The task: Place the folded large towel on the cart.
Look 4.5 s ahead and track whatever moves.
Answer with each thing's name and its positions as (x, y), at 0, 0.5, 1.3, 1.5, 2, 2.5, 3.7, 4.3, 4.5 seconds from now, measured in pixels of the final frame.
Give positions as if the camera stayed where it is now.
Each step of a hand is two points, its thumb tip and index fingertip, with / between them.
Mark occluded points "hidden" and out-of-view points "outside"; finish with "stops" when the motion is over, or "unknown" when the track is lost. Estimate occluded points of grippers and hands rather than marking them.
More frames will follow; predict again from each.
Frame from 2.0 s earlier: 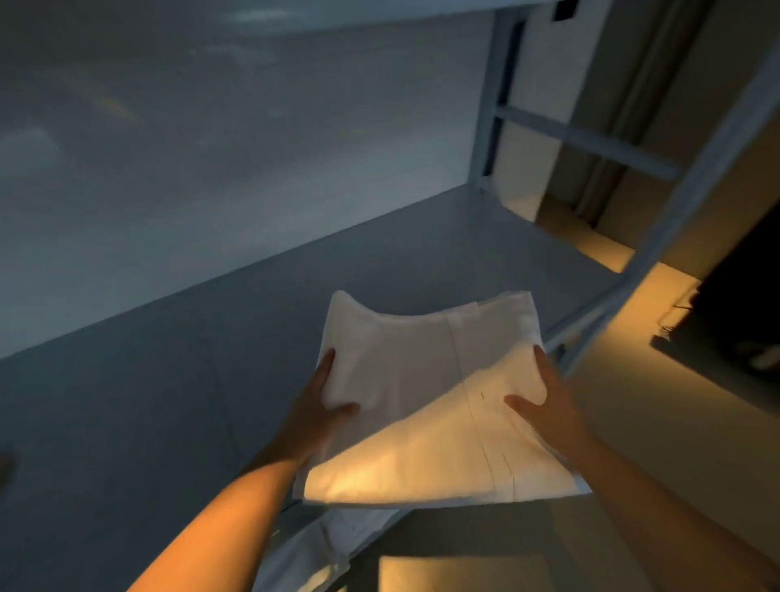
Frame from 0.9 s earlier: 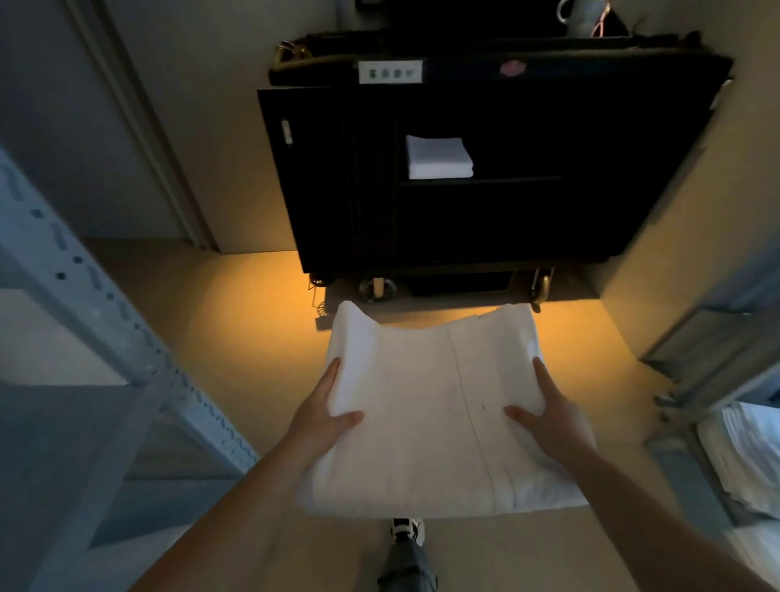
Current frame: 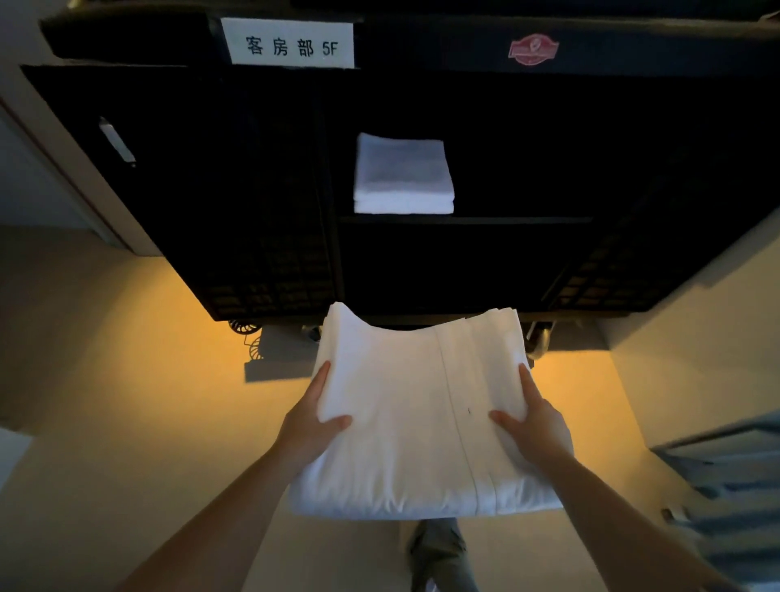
large folded white towel: (424, 419) (452, 276) (413, 288) (413, 291) (414, 288) (415, 272) stops
left hand: (353, 411)/(325, 359) (396, 319)/(371, 284) (381, 287)/(371, 267) (376, 289)/(367, 272) (385, 341)/(399, 308) (390, 297)/(392, 281) (384, 260)/(376, 249) (398, 302)/(385, 290) (396, 298)/(384, 286)
right hand: (493, 409)/(527, 365) (491, 307)/(512, 275) (445, 287)/(459, 267) (444, 288)/(458, 271) (433, 333)/(417, 306) (432, 299)/(423, 280) (424, 269)/(431, 257) (429, 301)/(433, 289) (425, 298)/(430, 289)

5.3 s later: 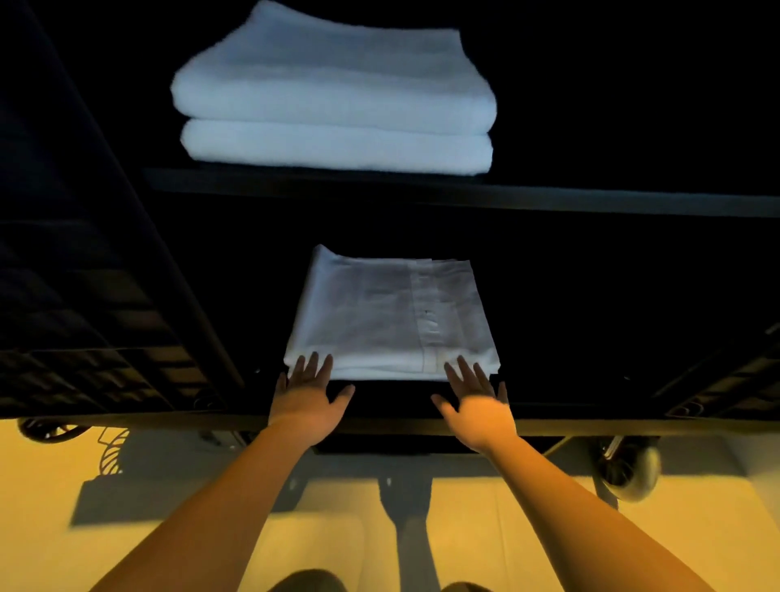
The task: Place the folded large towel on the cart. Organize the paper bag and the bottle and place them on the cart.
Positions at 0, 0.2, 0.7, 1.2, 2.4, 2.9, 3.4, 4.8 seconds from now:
left hand: (350, 382)/(328, 349) (342, 393)/(318, 357) outside unknown
right hand: (433, 394)/(447, 360) (420, 398)/(432, 368) (223, 349)/(275, 271) unknown

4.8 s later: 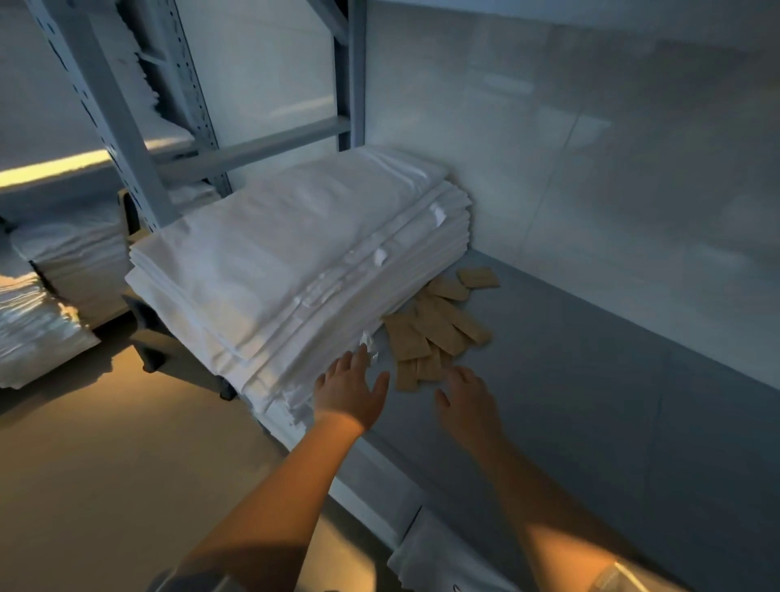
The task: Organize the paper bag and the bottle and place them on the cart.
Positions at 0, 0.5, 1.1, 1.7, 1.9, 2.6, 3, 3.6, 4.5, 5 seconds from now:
small clear bottle with white cap: (368, 348) (368, 348) (371, 350) (364, 363) (360, 362) (378, 374) (505, 391) outside hidden hidden
bunch of short brown paper bags: (412, 350) (407, 345) (418, 360) (428, 381) (423, 380) (443, 380) (553, 413) outside hidden hidden
left hand: (384, 367)/(360, 338) (387, 352)/(373, 313) (376, 366)/(384, 348) (368, 381)/(376, 367) (364, 380)/(371, 366) (387, 393)/(392, 376) (503, 424)/(522, 397) outside unknown
right hand: (437, 387)/(446, 369) (394, 352)/(419, 318) (414, 365)/(415, 340) (400, 398)/(419, 365) (386, 403)/(412, 357) (448, 391)/(438, 361) (562, 423)/(564, 391) outside unknown

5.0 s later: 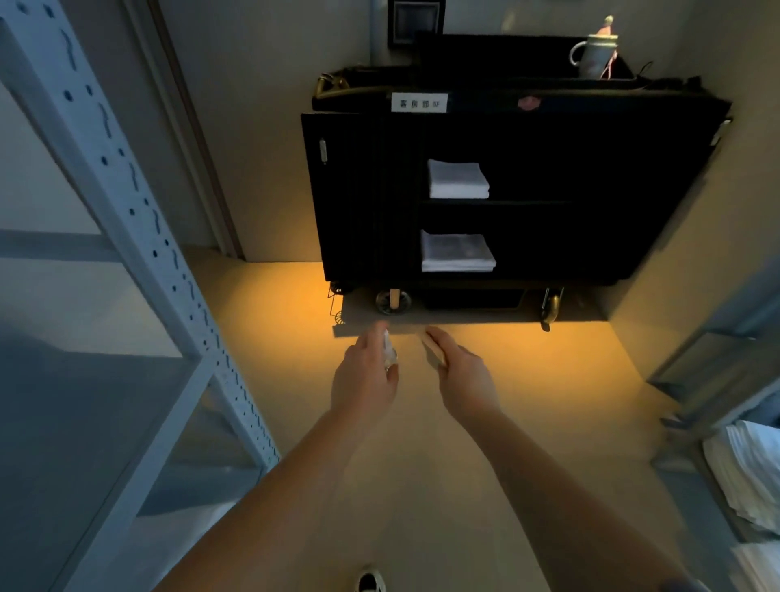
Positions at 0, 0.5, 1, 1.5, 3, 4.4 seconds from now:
small clear bottle with white cap: (389, 350) (422, 213) (470, 132) (482, 77) (471, 69) hidden
bunch of short brown paper bags: (434, 349) (452, 213) (501, 132) (518, 70) (507, 37) (490, 35)
left hand: (393, 363)/(386, 326) (426, 223)/(424, 192) (475, 137)/(473, 114) (487, 84)/(488, 58) (471, 68)/(473, 63) (488, 24)/(493, 20)
right hand: (438, 358)/(427, 325) (458, 221)/(454, 196) (506, 138)/(501, 118) (519, 77)/(517, 57) (508, 41)/(504, 25) (487, 31)/(483, 32)

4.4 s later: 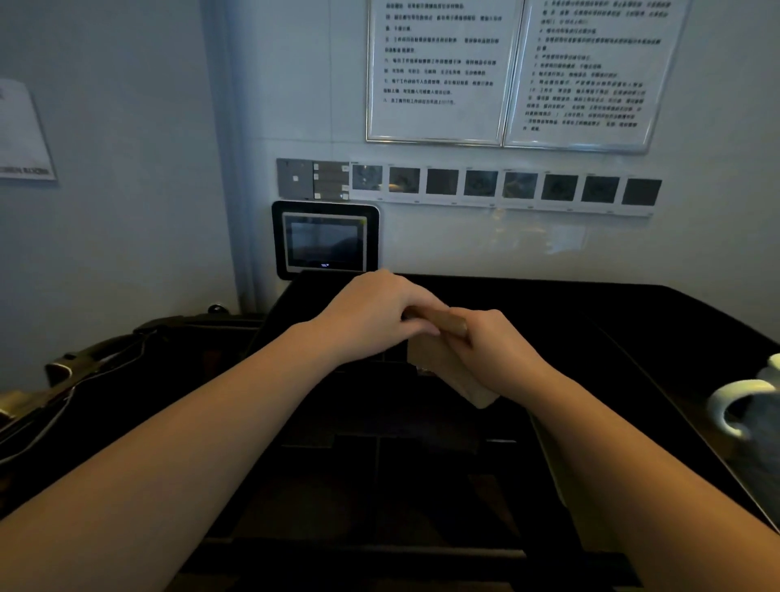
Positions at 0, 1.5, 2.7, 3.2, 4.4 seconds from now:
bunch of short brown paper bags: (448, 354) (455, 446) (455, 503) (428, 520) hidden
left hand: (438, 324)/(453, 312) (421, 442)/(438, 426) (428, 508)/(442, 491) (389, 484)/(388, 445) unknown
right hand: (439, 332)/(430, 329) (501, 461)/(484, 426) (499, 517)/(464, 487) (436, 497)/(423, 454) unknown

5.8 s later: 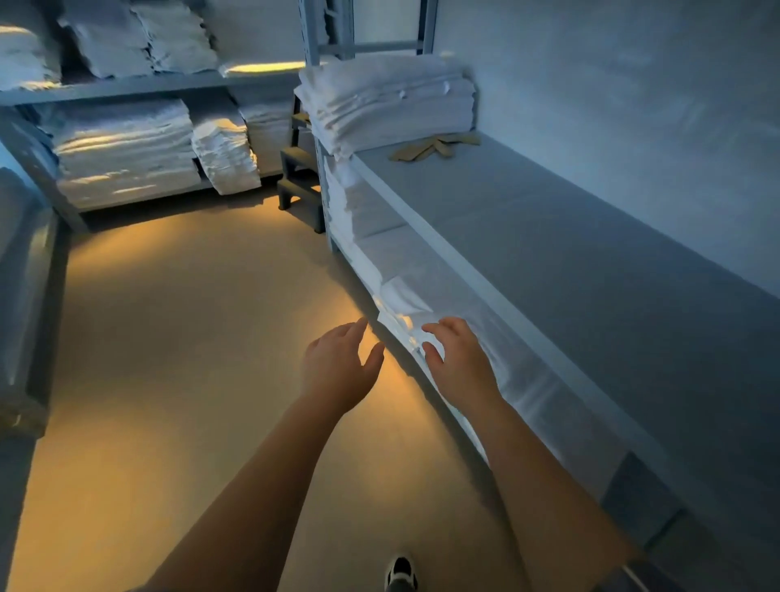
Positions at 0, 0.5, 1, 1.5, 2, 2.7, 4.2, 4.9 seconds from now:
bunch of long brown paper bags: (420, 150) (420, 150) (420, 150) (420, 150) (420, 147) (409, 156) (398, 165) (398, 158)
left hand: (379, 340)/(363, 313) (359, 207)/(349, 193) (345, 138)/(345, 128) (379, 121)/(380, 117) (403, 150)/(408, 142) (393, 158)/(399, 145) (377, 171)/(388, 160) (387, 154)/(389, 153)
right hand: (425, 339)/(425, 324) (386, 215)/(387, 211) (370, 153)/(374, 151) (397, 139)/(400, 137) (409, 149)/(418, 142) (400, 148)/(408, 146) (387, 156)/(399, 156) (387, 147)/(406, 138)

